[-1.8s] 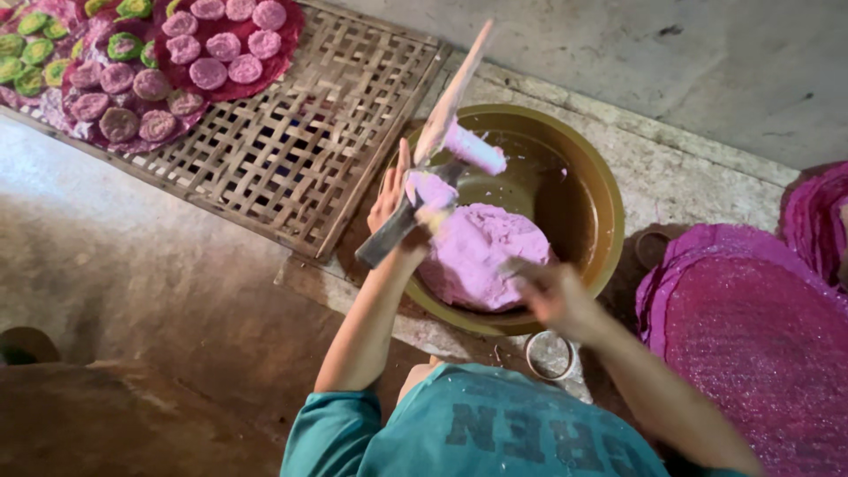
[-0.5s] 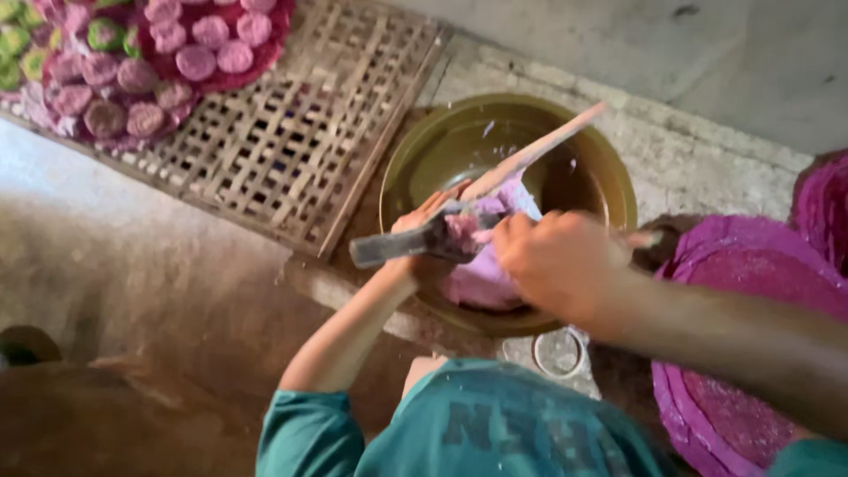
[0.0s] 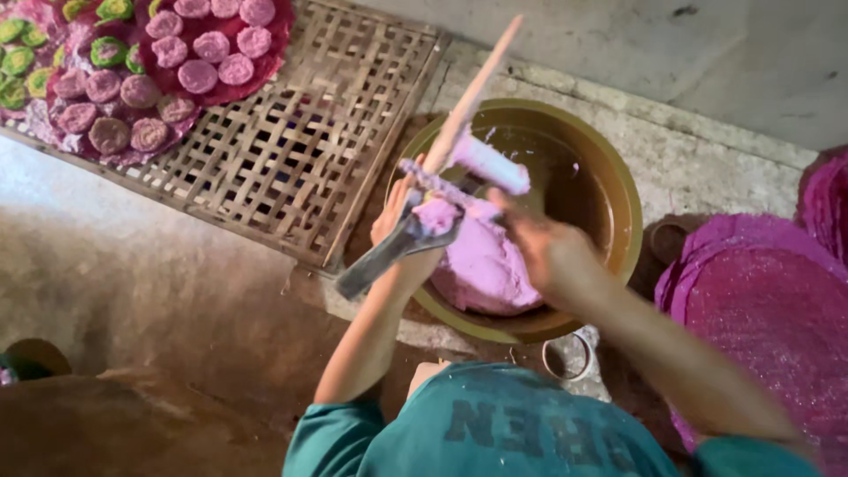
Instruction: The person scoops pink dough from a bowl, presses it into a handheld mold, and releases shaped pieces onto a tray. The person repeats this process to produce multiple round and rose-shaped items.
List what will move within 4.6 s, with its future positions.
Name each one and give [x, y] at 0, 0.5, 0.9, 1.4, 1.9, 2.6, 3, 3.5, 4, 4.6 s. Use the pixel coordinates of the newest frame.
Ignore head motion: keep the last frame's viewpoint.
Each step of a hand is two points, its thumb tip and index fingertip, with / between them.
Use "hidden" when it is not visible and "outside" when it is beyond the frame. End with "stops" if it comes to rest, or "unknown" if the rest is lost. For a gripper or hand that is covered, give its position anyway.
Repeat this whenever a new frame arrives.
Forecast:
dark wooden press mold with copper tube: [419, 228] [426, 204] [411, 185] [661, 362] [829, 428] [820, 436] [790, 389] outside [813, 413] [773, 385]
light wooden press plunger: [456, 133] [432, 110] [447, 106] outside outside outside outside outside outside [844, 392]
dough-covered knife: [457, 195] [473, 218] [473, 240] [459, 229] stops
left hand: [448, 208]/[413, 167] [443, 199]/[418, 156] [449, 214]/[446, 187] [691, 395]/[696, 354] [843, 460]/outside [832, 315]/outside [731, 335]/[760, 364] [682, 250]/[674, 230] [818, 285]/outside [747, 275]/[774, 278]
right hand: [511, 250]/[497, 200] [498, 246]/[494, 225] [514, 254]/[511, 207] outside outside outside outside outside outside/[820, 466] outside/[828, 471]

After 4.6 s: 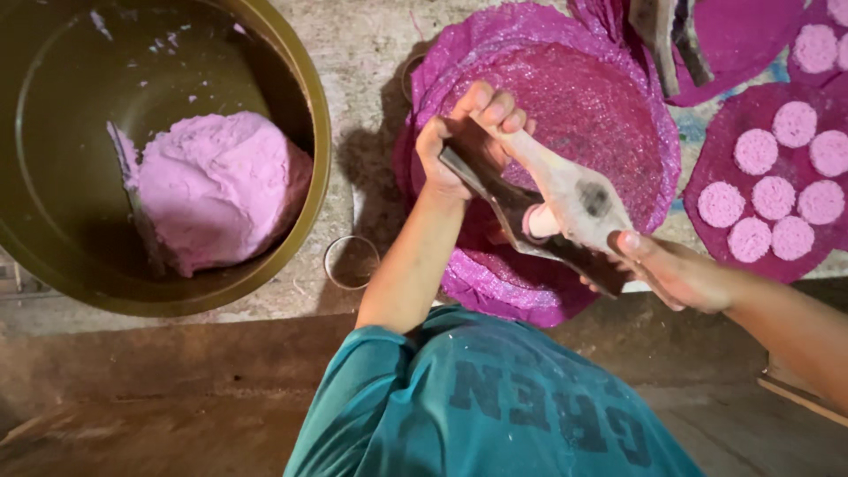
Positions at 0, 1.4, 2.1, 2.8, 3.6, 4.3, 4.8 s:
dark wooden press mold with copper tube: [523, 223] [508, 196] [502, 185] [577, 189] [610, 169] [657, 198] [697, 207]
light wooden press plunger: [583, 201] [570, 178] [560, 166] [641, 176] [671, 166] [737, 222] [770, 246]
left hand: [442, 123]/[478, 107] [390, 82]/[450, 80] [381, 69]/[443, 70] [491, 53]/[549, 60] [512, 182]/[515, 147] [491, 180]/[504, 146] [238, 113]/[241, 104]
right hand: [627, 236]/[608, 259] [613, 222]/[618, 263] [596, 211]/[586, 251] [680, 220]/[644, 246] [699, 219]/[646, 226] [751, 286]/[645, 236] [771, 303]/[666, 244]

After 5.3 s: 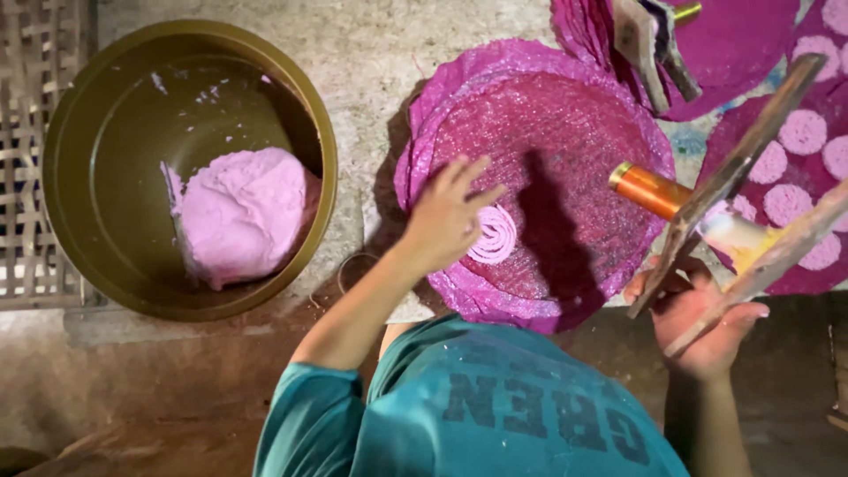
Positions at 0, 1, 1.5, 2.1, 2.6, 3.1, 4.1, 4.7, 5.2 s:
dark wooden press mold with copper tube: [696, 212] [596, 193] [503, 205] [487, 204] [476, 211] [464, 178] [504, 170] [616, 206] [642, 241]
light wooden press plunger: [766, 258] [663, 195] [549, 183] [530, 188] [523, 193] [506, 159] [553, 152] [649, 200] [677, 237]
left hand: [473, 219]/[497, 188] [426, 199]/[372, 172] [412, 112]/[440, 110] [383, 115]/[416, 123] [368, 112]/[400, 127] [353, 79]/[390, 84] [416, 113]/[469, 123] [584, 274]/[588, 210] [605, 344]/[635, 347]
right hand: [771, 312]/[672, 251] [693, 258]/[611, 230] [589, 210]/[582, 236] [568, 217]/[569, 241] [567, 224]/[573, 257] [543, 188]/[564, 225] [595, 187]/[600, 221] [629, 247]/[581, 295] [626, 285]/[600, 348]

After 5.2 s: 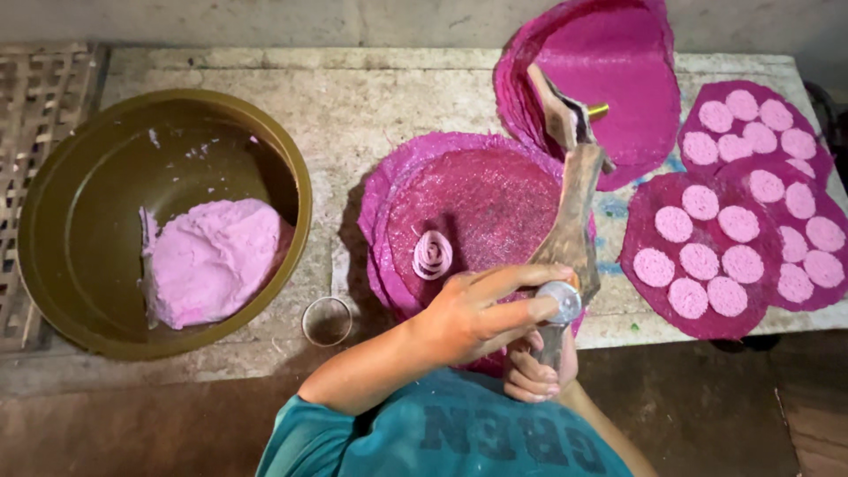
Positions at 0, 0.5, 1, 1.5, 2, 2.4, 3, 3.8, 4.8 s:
dark wooden press mold with copper tube: [567, 262] [594, 257] [600, 248] [616, 255] [582, 246] [450, 249] [428, 232] [445, 245] [428, 208]
light wooden press plunger: [591, 258] [619, 249] [624, 232] [642, 247] [612, 229] [487, 229] [456, 222] [477, 230] [455, 193]
loose pink dough coil: [432, 254] [432, 254] [432, 254] [457, 245] [268, 225] hidden hidden hidden hidden
left hand: [538, 321]/[554, 306] [583, 312]/[603, 297] [573, 307]/[552, 248] [451, 262]/[458, 222] [283, 224]/[290, 193] [358, 150]/[421, 151] [365, 164]/[386, 179] [375, 169]/[396, 186] [361, 126]/[383, 146]
right hand: [561, 303]/[542, 348] [604, 292]/[579, 340] [625, 292]/[585, 327] [622, 299]/[591, 325] [592, 277]/[536, 311] [527, 258]/[513, 293] [480, 242]/[487, 250] [508, 251]/[521, 271] [481, 214]/[488, 217]

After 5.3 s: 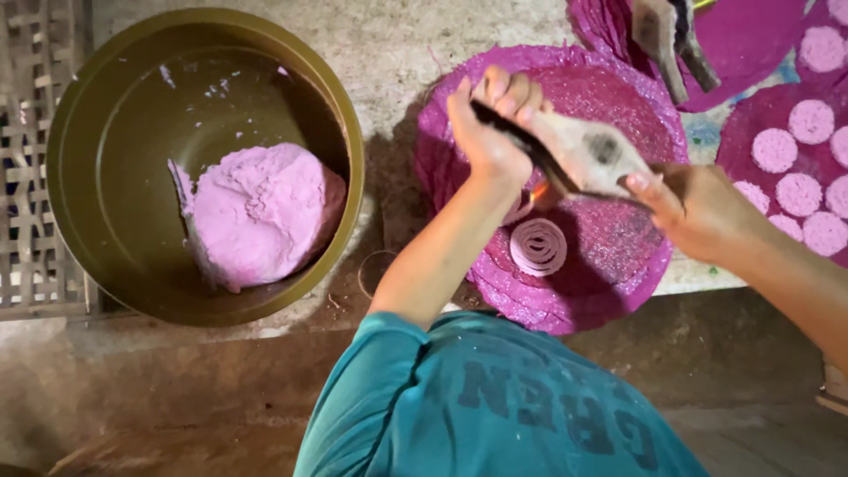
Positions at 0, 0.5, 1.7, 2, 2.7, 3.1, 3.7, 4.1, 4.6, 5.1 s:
dark wooden press mold with copper tube: [550, 172] [542, 138] [685, 170] [697, 178] [704, 179] [713, 173] [608, 123] [442, 472] outside [8, 401]
light wooden press plunger: [594, 151] [581, 118] [724, 167] [738, 180] [751, 181] [760, 170] [647, 107] outside outside outside
dough-covered knife: [186, 219] [186, 219] [186, 219] [186, 219] [186, 219] [186, 219] [186, 219] [186, 219] [186, 219] [226, 279]
stack of round magenta mesh mats: [554, 188] [554, 188] [554, 188] [554, 188] [554, 188] [563, 184] [566, 174] stops
left hand: [467, 74]/[492, 99] [506, 118]/[525, 115] [512, 153]/[508, 122] [507, 157]/[509, 126] [315, 175]/[264, 135] [478, 142]/[454, 108] [490, 209]/[422, 167] [505, 468]/[499, 440] outside/[148, 446] [56, 378]/[27, 364]
right hand: [627, 175]/[639, 199] [617, 147]/[613, 140] [743, 226]/[667, 226] [752, 241]/[673, 231] [756, 246]/[676, 228] [765, 239]/[675, 229] [660, 177]/[636, 171] outside/[564, 388] outside/[324, 432] [145, 331]/[144, 321]

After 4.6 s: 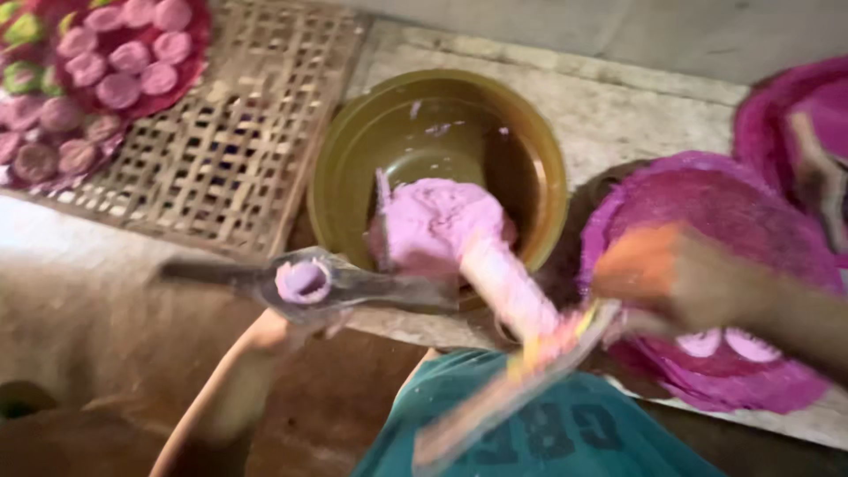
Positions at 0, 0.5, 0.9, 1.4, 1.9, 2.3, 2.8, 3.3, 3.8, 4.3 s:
dark wooden press mold with copper tube: [307, 282] [280, 232] [303, 243] [299, 245] [292, 235] [328, 253] [319, 237] [294, 243] [282, 228] [291, 206]
light wooden press plunger: [543, 355] [286, 145] [317, 164] [313, 166] [305, 158] [369, 177] [361, 173] [322, 177] [308, 155] [288, 101]
dough-covered knife: [383, 212] [386, 238] [402, 247] [416, 246] [434, 244] [455, 243] [412, 234] [385, 245] [390, 224] [398, 206]
left hand: [369, 316]/[393, 291] [316, 232]/[309, 212] [329, 228]/[301, 199] [326, 226]/[306, 200] [317, 222]/[295, 193] [358, 259]/[321, 190] [312, 213]/[332, 193] [288, 215]/[322, 194] [325, 217]/[309, 189] [316, 189]/[300, 158]
right hand: [601, 332]/[598, 294] [371, 231]/[366, 226] [373, 232]/[392, 231] [426, 205]/[419, 198] [409, 255]/[412, 257] [451, 246]/[445, 245] [436, 259]/[423, 245] [411, 261]/[402, 246] [431, 253]/[406, 220] [401, 241]/[396, 218]

